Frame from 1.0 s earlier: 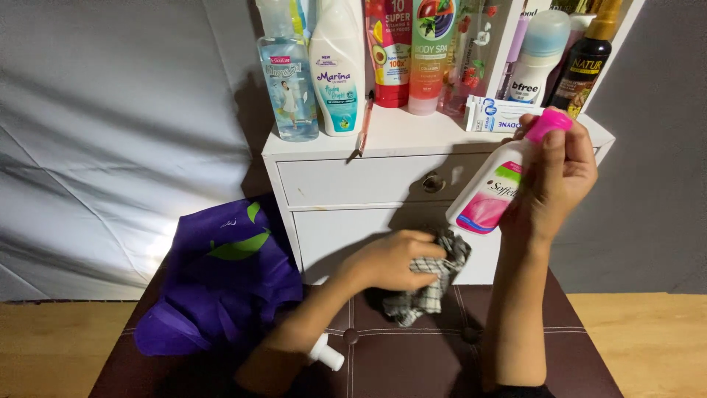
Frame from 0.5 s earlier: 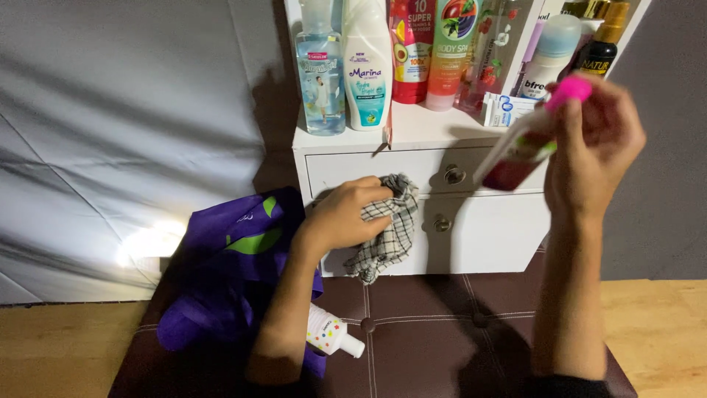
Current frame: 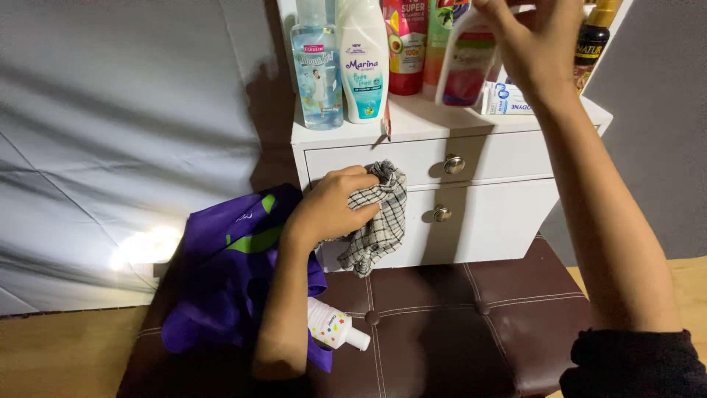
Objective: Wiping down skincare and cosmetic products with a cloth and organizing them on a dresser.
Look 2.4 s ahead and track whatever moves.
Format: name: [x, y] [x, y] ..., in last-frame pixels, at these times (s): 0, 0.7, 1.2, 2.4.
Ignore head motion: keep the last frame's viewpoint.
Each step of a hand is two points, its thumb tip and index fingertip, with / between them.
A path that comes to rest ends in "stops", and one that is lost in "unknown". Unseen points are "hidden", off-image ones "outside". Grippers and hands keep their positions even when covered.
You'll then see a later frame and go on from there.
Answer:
pink and white Soffell lotion bottle: [468, 57] [407, 57] [405, 56] [391, 55]
black and white checkered cloth: [378, 219] [377, 217] [375, 218] [279, 174]
left hand: [376, 205]/[378, 182] [375, 205]/[377, 181] [374, 205]/[376, 182] [263, 165]/[261, 143]
right hand: outside [410, 6]/outside [407, 10]/outside [342, 355]/[337, 304]

